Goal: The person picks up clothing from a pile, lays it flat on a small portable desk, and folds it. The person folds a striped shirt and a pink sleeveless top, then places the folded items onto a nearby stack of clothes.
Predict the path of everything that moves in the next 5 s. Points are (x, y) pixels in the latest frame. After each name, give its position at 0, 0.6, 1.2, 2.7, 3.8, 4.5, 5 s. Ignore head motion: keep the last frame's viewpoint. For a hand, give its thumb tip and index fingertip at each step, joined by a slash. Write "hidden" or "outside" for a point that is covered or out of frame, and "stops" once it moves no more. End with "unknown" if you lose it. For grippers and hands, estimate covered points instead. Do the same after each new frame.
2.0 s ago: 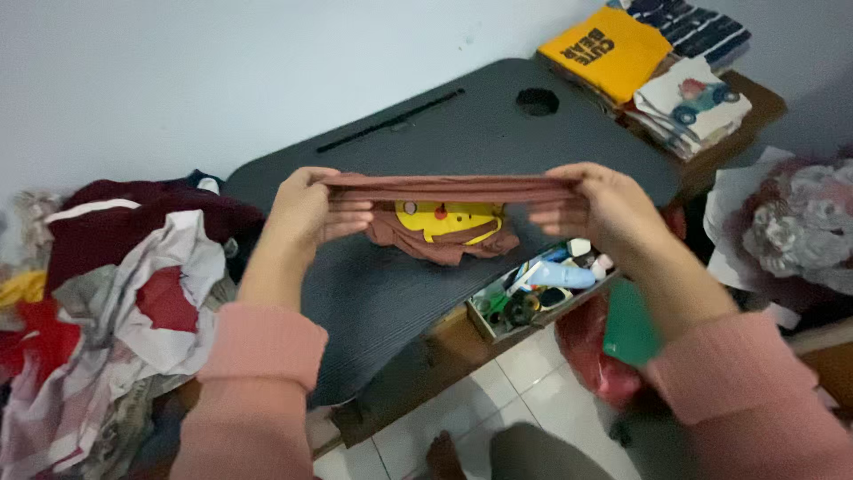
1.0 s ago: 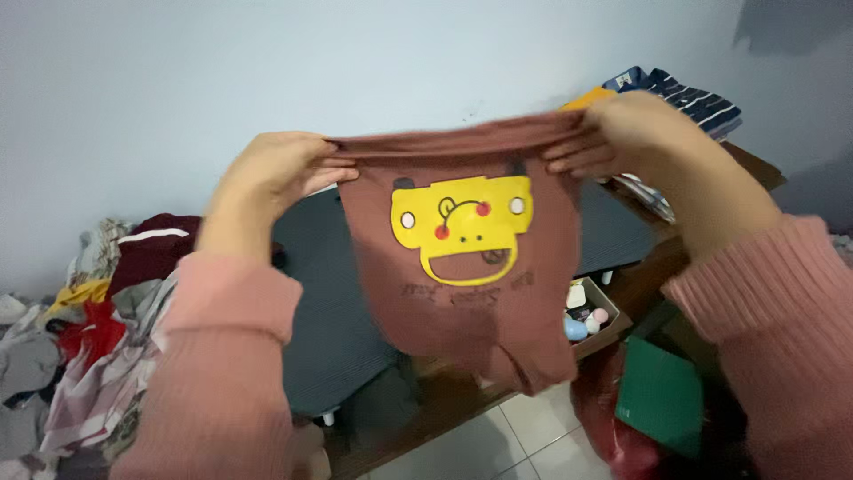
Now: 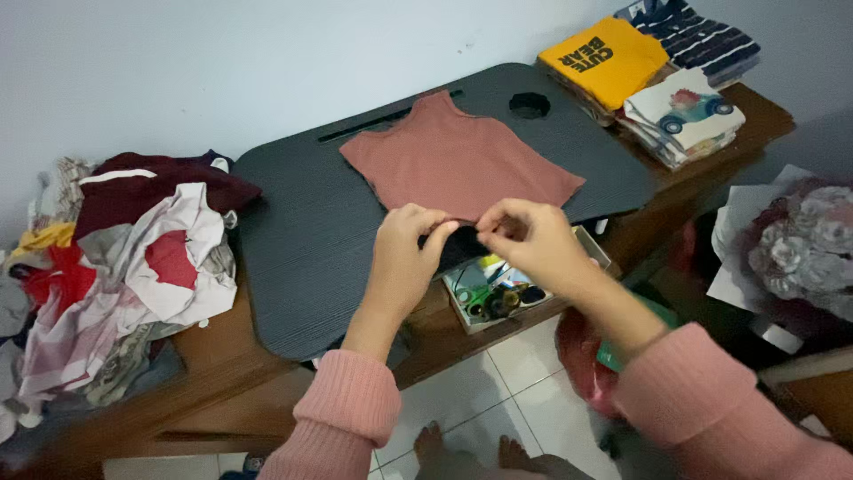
pink sleeveless top with yellow car print: (457, 163) (468, 176) (476, 182) (408, 197) (461, 168) (458, 182) (456, 179)
left hand: (450, 222)/(444, 213) (416, 227)/(410, 223) (431, 227)/(423, 224) (333, 113)/(331, 116) (429, 221)/(435, 219) (362, 218)/(348, 230) (342, 219)/(323, 218)
right hand: (479, 242)/(478, 233) (515, 233)/(531, 241) (543, 245)/(557, 230) (533, 62)/(536, 67) (574, 193)/(576, 196) (465, 223)/(468, 206) (458, 232)/(472, 197)

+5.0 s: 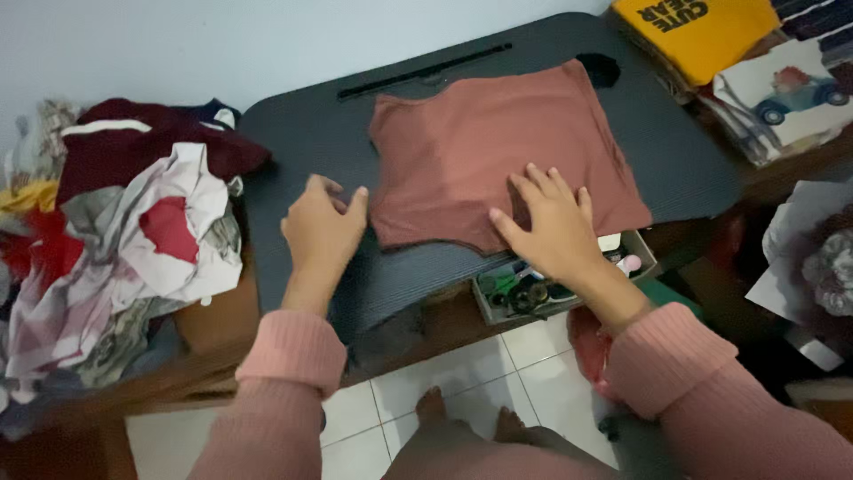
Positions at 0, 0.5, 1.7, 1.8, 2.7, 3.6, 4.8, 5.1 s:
pink sleeveless top with yellow car print: (500, 157) (490, 181) (503, 154) (511, 160) (499, 168) (487, 177) (475, 161) (477, 160)
left hand: (361, 196)/(337, 193) (385, 127)/(361, 127) (493, 148)/(471, 103) (494, 149)/(471, 104) (496, 278)/(484, 247) (374, 273)/(369, 256) (362, 213)/(347, 216) (358, 217)/(344, 220)
right hand: (496, 222)/(515, 179) (512, 136)/(532, 108) (520, 189)/(532, 154) (561, 187)/(580, 153) (638, 244)/(637, 229) (641, 237)/(634, 223) (613, 174)/(619, 171) (613, 169)/(619, 170)

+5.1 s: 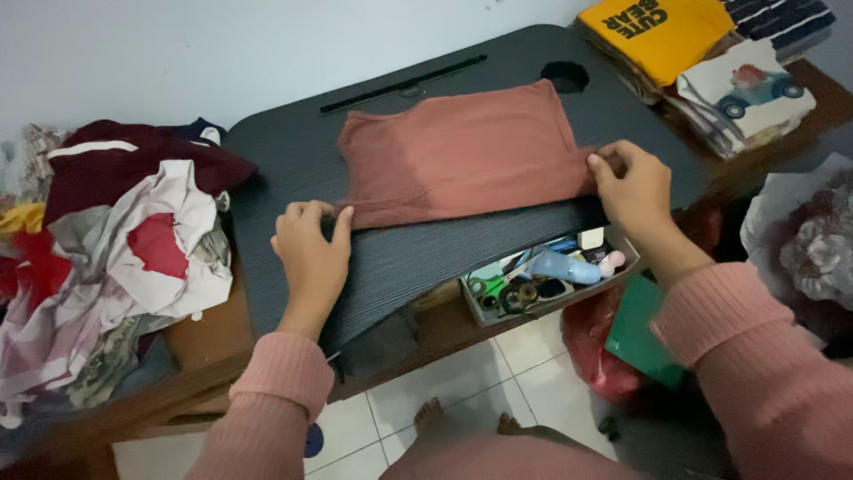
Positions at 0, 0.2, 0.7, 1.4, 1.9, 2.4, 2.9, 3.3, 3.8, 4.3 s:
pink sleeveless top with yellow car print: (462, 155) (463, 154) (465, 152) (469, 167) (469, 165) (463, 170) (464, 175) (467, 172) (481, 183) (465, 190)
left hand: (350, 212)/(336, 216) (353, 208)/(330, 194) (475, 238)/(456, 193) (345, 122)/(336, 118) (356, 120)/(360, 116) (341, 137)/(345, 130) (341, 148)/(345, 148) (438, 158)/(437, 134) (458, 183)/(442, 159) (549, 182)/(527, 138)
right hand: (593, 159)/(599, 160) (595, 162)/(609, 153) (526, 214)/(544, 174) (566, 82)/(565, 81) (558, 84)/(551, 89) (567, 110)/(566, 110) (557, 130)/(556, 126) (499, 147)/(502, 135) (523, 171)/(559, 135) (613, 167)/(627, 164)

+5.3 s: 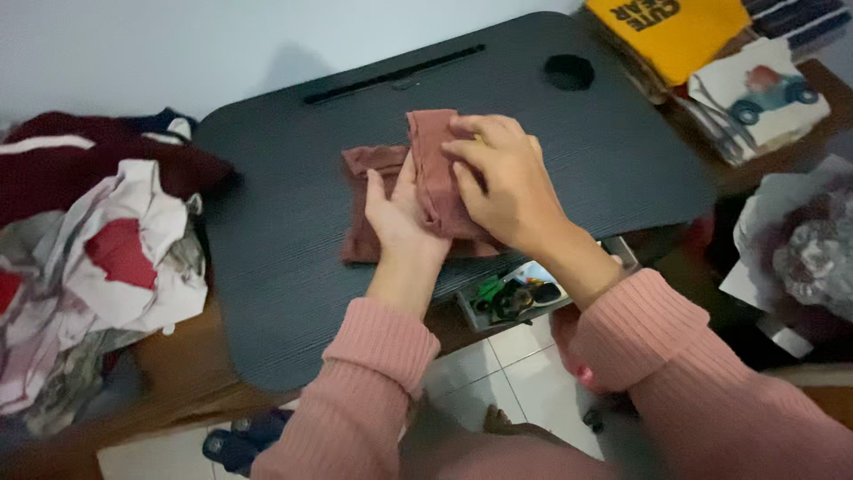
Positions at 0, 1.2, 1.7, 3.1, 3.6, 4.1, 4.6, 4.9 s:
pink sleeveless top with yellow car print: (433, 187) (423, 201) (430, 200) (446, 247) (471, 203) (509, 204) (498, 193) (481, 203)
left hand: (367, 169)/(426, 134) (386, 164)/(388, 141) (439, 219)/(413, 166) (428, 301)/(421, 254) (333, 150)/(336, 149) (406, 203)/(378, 239) (416, 176)/(360, 151) (404, 213)/(384, 211)
right hand: (458, 167)/(451, 146) (399, 230)/(408, 162) (462, 241)/(475, 167) (493, 258)/(473, 235) (518, 179)/(498, 186) (557, 207)/(537, 198) (516, 240)/(511, 218) (542, 228)/(555, 245)

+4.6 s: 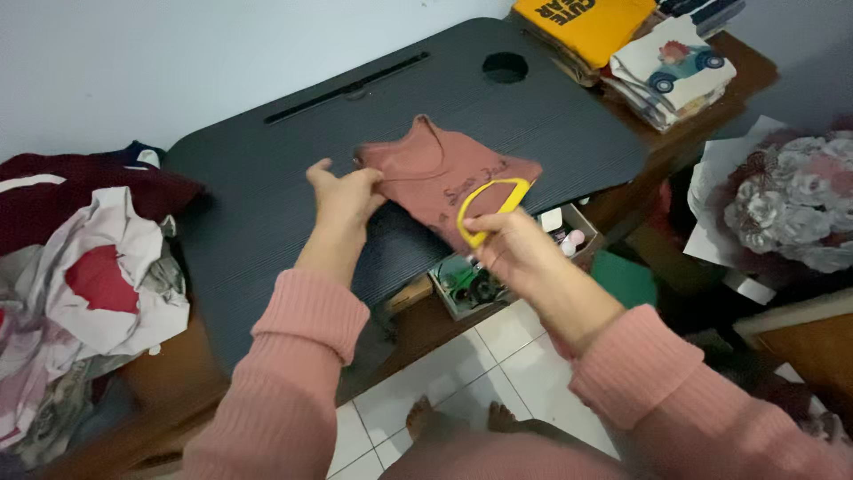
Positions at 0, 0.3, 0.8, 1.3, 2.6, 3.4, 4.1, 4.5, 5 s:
pink sleeveless top with yellow car print: (450, 181) (437, 192) (429, 198) (437, 206) (430, 191) (440, 191) (451, 203) (508, 193) (665, 57)
left hand: (376, 175)/(325, 162) (369, 210)/(353, 212) (351, 199)/(345, 195) (359, 143)/(363, 173) (409, 183)/(380, 143) (405, 211)/(377, 214) (402, 175)/(395, 190) (459, 151)/(454, 165) (610, 11)/(607, 26)
right hand: (469, 219)/(465, 202) (496, 208)/(514, 225) (505, 202)/(514, 206) (479, 126)/(477, 136) (454, 174)/(467, 137) (479, 172)/(499, 190) (503, 177)/(499, 187) (573, 162)/(566, 164) (739, 14)/(722, 21)

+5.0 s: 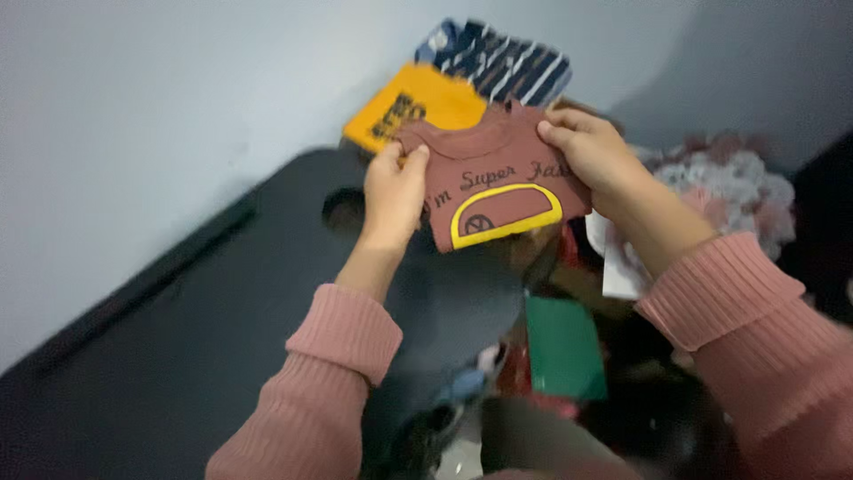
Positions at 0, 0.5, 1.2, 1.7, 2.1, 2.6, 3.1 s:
pink sleeveless top with yellow car print: (490, 176) (504, 53) (493, 64) (495, 61) (486, 67) (482, 66) (488, 59)
left hand: (422, 147)/(427, 155) (462, 40)/(452, 46) (481, 92)/(446, 79) (457, 66)/(417, 49) (428, 66)/(425, 76) (519, 105)/(448, 61) (512, 97)/(456, 52)
right hand: (545, 124)/(534, 128) (542, 3)/(536, 8) (540, 50)/(544, 44) (507, 26)/(514, 35) (494, 22)/(473, 13) (495, 86)/(503, 56) (501, 83)/(514, 49)

